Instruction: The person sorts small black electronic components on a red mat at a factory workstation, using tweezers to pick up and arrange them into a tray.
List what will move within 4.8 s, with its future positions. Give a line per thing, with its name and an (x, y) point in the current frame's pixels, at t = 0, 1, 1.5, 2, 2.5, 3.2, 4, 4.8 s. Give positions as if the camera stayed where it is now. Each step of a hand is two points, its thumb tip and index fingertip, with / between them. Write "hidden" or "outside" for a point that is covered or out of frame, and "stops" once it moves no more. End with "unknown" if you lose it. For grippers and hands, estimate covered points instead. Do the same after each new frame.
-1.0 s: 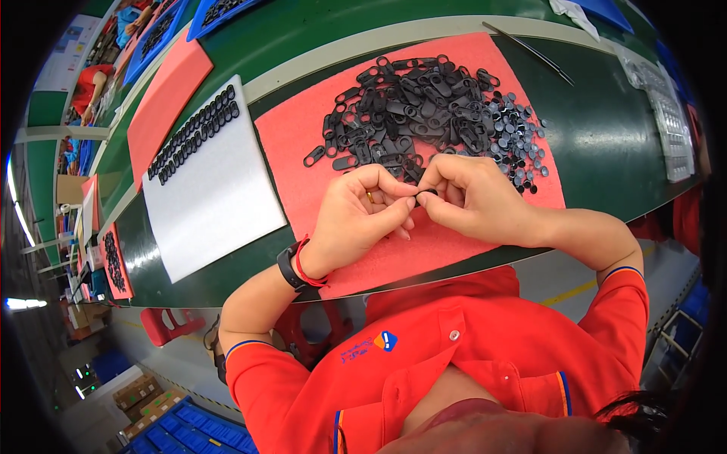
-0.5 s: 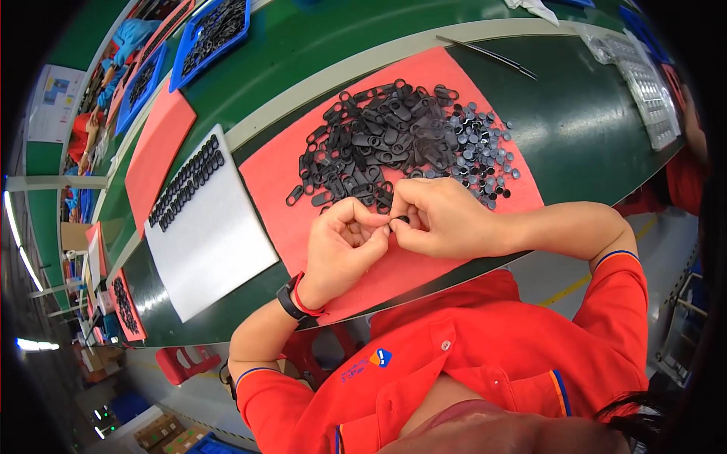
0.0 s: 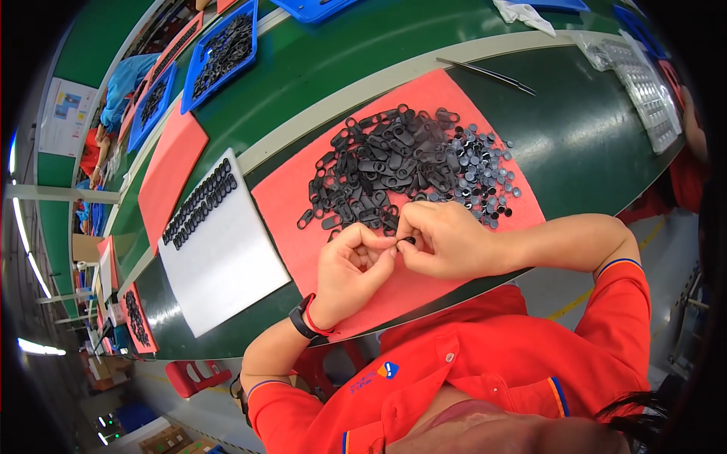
black oval plastic piece: (406, 242) (410, 242) (276, 248) (202, 251) (163, 251) (162, 249) stops
left hand: (391, 250)/(388, 244) (392, 252)/(389, 248) (356, 231)/(356, 220) (167, 222)/(165, 213) (157, 248)/(156, 244) (163, 238)/(159, 234) (253, 197)/(250, 189) (352, 198)/(349, 187)
right hand: (404, 249)/(411, 238) (411, 248)/(414, 237) (411, 244)/(403, 229) (413, 247)/(402, 235) (412, 248)/(404, 238) (412, 251)/(406, 241) (413, 272)/(395, 263) (424, 278)/(388, 273)

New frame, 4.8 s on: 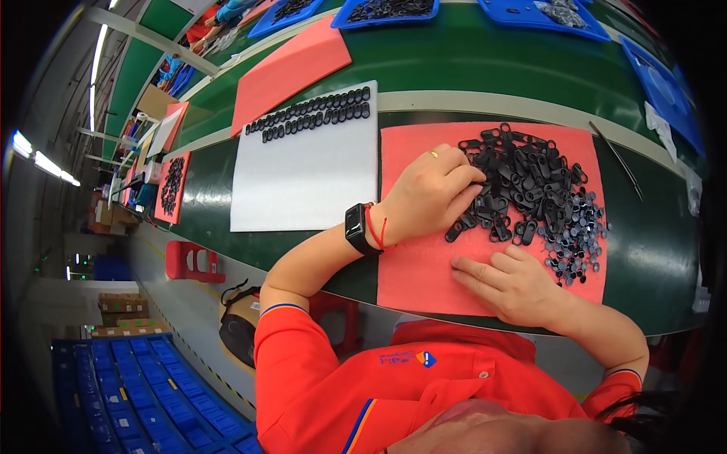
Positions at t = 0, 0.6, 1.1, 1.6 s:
black oval plastic piece: hidden (433, 181) (440, 184) (454, 220)
left hand: (474, 189)/(479, 179) (455, 181)/(457, 170) (464, 194)/(460, 181) (475, 226)/(475, 220)
right hand: (489, 293)/(465, 271) (489, 276)/(482, 261) (495, 274)/(487, 268) (490, 272)/(494, 263)

